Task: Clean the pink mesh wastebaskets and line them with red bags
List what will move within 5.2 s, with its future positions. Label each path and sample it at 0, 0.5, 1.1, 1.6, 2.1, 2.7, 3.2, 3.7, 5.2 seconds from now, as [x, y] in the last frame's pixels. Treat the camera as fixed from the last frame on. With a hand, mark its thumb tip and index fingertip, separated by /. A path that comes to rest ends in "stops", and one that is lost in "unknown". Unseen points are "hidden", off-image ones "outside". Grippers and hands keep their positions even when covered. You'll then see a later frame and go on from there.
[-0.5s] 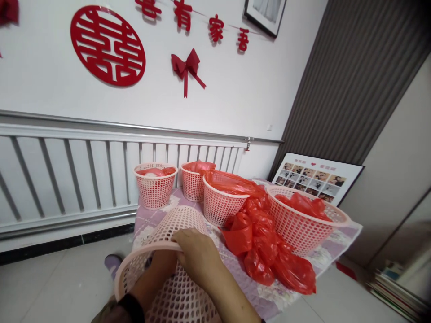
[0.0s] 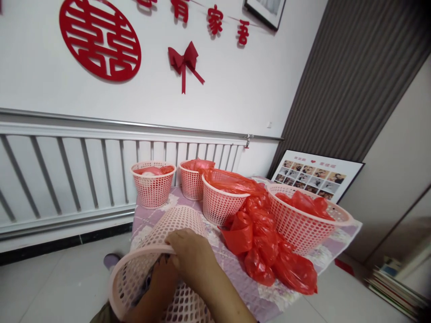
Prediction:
empty pink mesh wastebasket: [168, 267] [176, 271] [178, 268] [177, 270] [181, 265] [185, 263] [190, 269] [181, 264] [186, 264]
gray-purple cleaning cloth: hidden [136, 281] [136, 261] [121, 283] [146, 255] [141, 266] [138, 265] [135, 264] [132, 277]
right hand: [173, 250]/[168, 247] [180, 249]/[173, 245] [191, 251]/[179, 243] [204, 251]/[191, 240] [197, 255]/[190, 237] [202, 255]/[194, 248] [218, 257]/[209, 245] [206, 260]/[201, 242] [224, 253]/[217, 243]

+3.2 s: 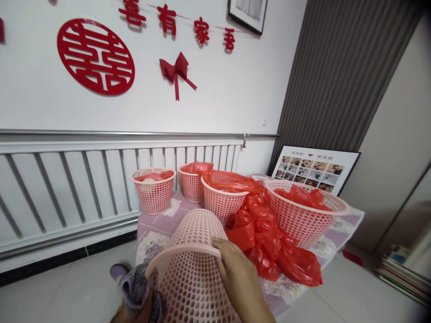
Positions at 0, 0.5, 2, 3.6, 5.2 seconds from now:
empty pink mesh wastebasket: [194, 267] [185, 264] [191, 264] [195, 260] [204, 266]
gray-purple cleaning cloth: [145, 268] [141, 267] [139, 282] [138, 276] hidden
right hand: [220, 254]/[211, 244] [209, 258]/[203, 241] [226, 250]/[219, 242] [235, 258]/[227, 246] [213, 249]/[209, 236]

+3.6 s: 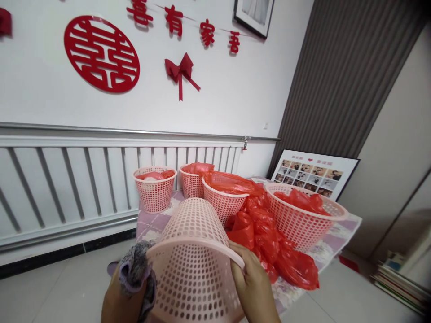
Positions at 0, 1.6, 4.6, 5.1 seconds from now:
empty pink mesh wastebasket: [195, 260] [205, 266] [210, 263] [206, 261]
gray-purple cleaning cloth: [138, 274] hidden [179, 251] [157, 288]
right hand: [235, 259]/[228, 247] [214, 249]/[210, 237] [210, 245]/[203, 232] [208, 243]/[203, 233]

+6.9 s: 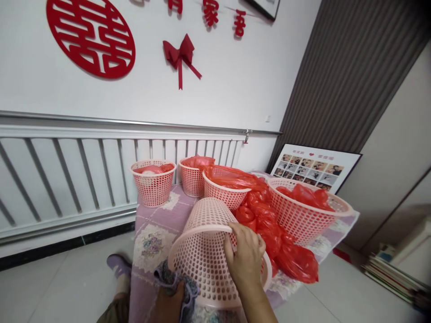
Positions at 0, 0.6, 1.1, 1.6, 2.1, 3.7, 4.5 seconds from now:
empty pink mesh wastebasket: [214, 254] [194, 251] [206, 250] [208, 249] [202, 252] [206, 257] [211, 257]
gray-purple cleaning cloth: [175, 284] [159, 248] [174, 240] [160, 267] [155, 264] [158, 272] [182, 244]
left hand: [181, 279]/[178, 276] [161, 249]/[165, 243] [170, 245]/[172, 233] [166, 264]/[163, 259] [161, 262]/[160, 256] [165, 270]/[163, 267] [176, 249]/[181, 237]
right hand: [230, 235]/[228, 225] [223, 244]/[223, 228] [210, 232]/[205, 225] [218, 231]/[214, 224] [236, 240]/[234, 233] [240, 243]/[239, 237] [220, 239]/[215, 229]

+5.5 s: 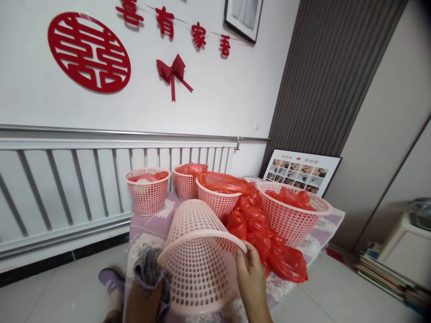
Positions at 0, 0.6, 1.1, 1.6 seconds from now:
gray-purple cleaning cloth: [152, 271] [173, 244] [150, 271] [158, 303]
left hand: [158, 273]/[156, 266] [168, 249]/[175, 241] [156, 269]/[152, 266] [166, 296]/[164, 293]
right hand: [237, 248]/[236, 241] [208, 239]/[203, 232] [217, 241]/[212, 233] [219, 239]/[216, 231]

